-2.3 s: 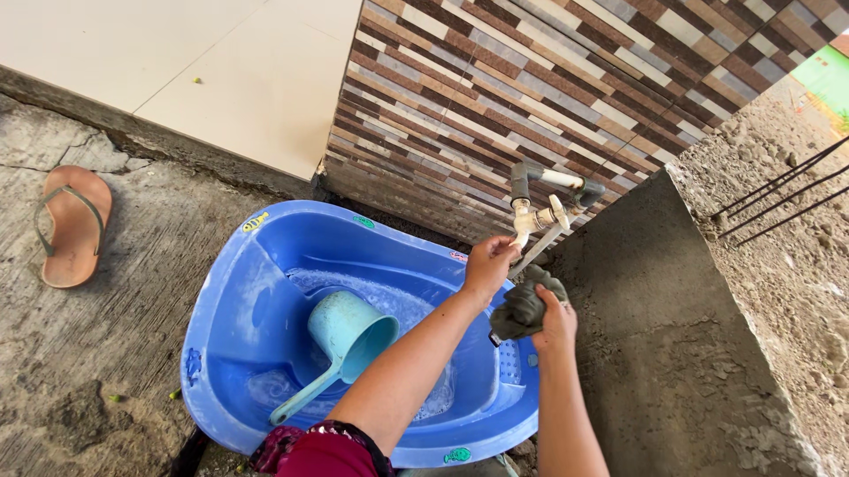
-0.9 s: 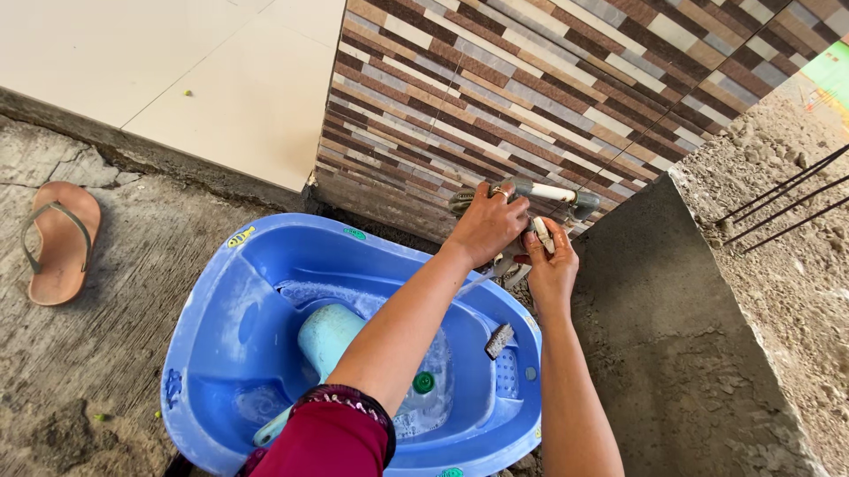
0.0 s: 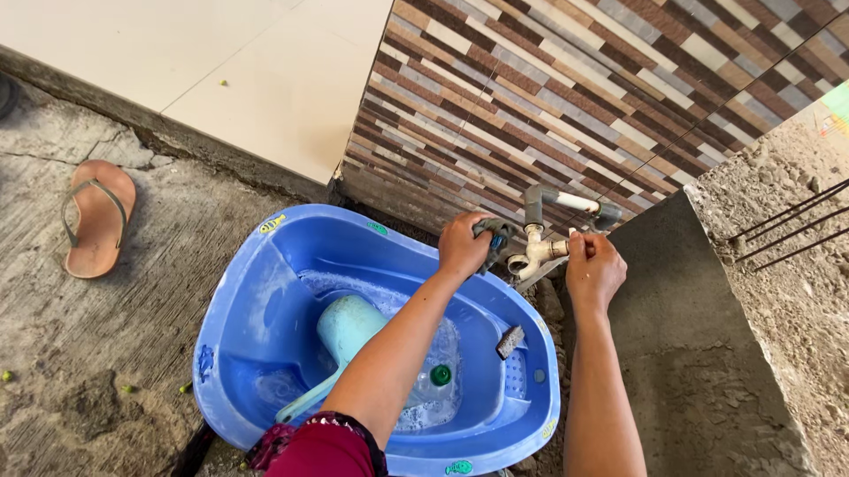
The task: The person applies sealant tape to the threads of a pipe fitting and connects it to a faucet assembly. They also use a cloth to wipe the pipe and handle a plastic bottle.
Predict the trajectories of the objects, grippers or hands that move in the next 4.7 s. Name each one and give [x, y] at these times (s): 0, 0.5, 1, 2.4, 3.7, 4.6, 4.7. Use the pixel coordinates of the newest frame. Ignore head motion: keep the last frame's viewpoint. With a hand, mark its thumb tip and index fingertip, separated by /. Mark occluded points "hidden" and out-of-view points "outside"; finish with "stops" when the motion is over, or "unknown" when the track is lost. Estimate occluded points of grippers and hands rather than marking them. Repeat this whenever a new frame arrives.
gray-green cloth: [494, 238] [511, 229] [443, 251] [511, 252] [523, 246] [501, 258] [486, 274]
left hand: [486, 232]/[492, 217] [505, 222]/[505, 205] [484, 209]/[472, 206] [519, 235]/[512, 230] [527, 237]/[518, 237] [514, 234]/[513, 231] [499, 241]/[499, 236]
right hand: [574, 235]/[580, 240] [564, 237]/[584, 233] [555, 236]/[566, 224] [544, 240]/[549, 230] [545, 244]/[550, 233] [548, 241]/[553, 231] [553, 241]/[557, 231]

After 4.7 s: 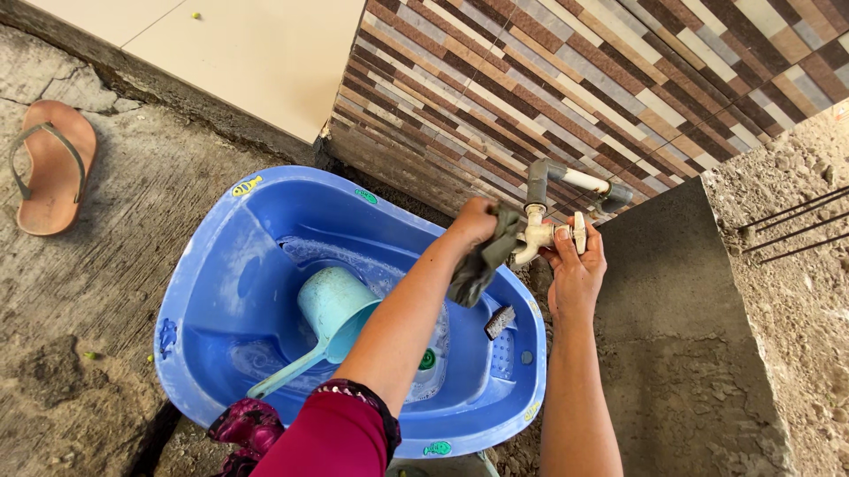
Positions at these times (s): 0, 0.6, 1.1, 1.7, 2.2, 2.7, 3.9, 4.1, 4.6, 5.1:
gray-green cloth: [487, 254] [473, 266] [479, 332] [538, 375] [503, 350] [499, 342] [472, 335] [472, 336] [470, 341] [461, 338]
clear plastic bottle with green cap: [423, 364] [423, 364] [423, 364] [423, 364] [423, 364] [423, 364] [444, 303] [428, 304] [423, 296] [425, 296]
left hand: [504, 221]/[504, 215] [477, 241]/[474, 229] [479, 294]/[478, 289] [527, 393]/[521, 339] [504, 343]/[498, 337] [388, 401]/[374, 332] [439, 303]/[448, 298] [438, 300]/[441, 303] [431, 301]/[436, 297] [433, 299]/[435, 295]
right hand: [565, 230]/[570, 218] [549, 273]/[551, 260] [496, 308]/[495, 291] [566, 336]/[566, 329] [506, 364]/[516, 324] [518, 333]/[520, 324] [505, 319]/[502, 310] [505, 319]/[494, 311] [507, 324]/[499, 316] [495, 321]/[486, 315]

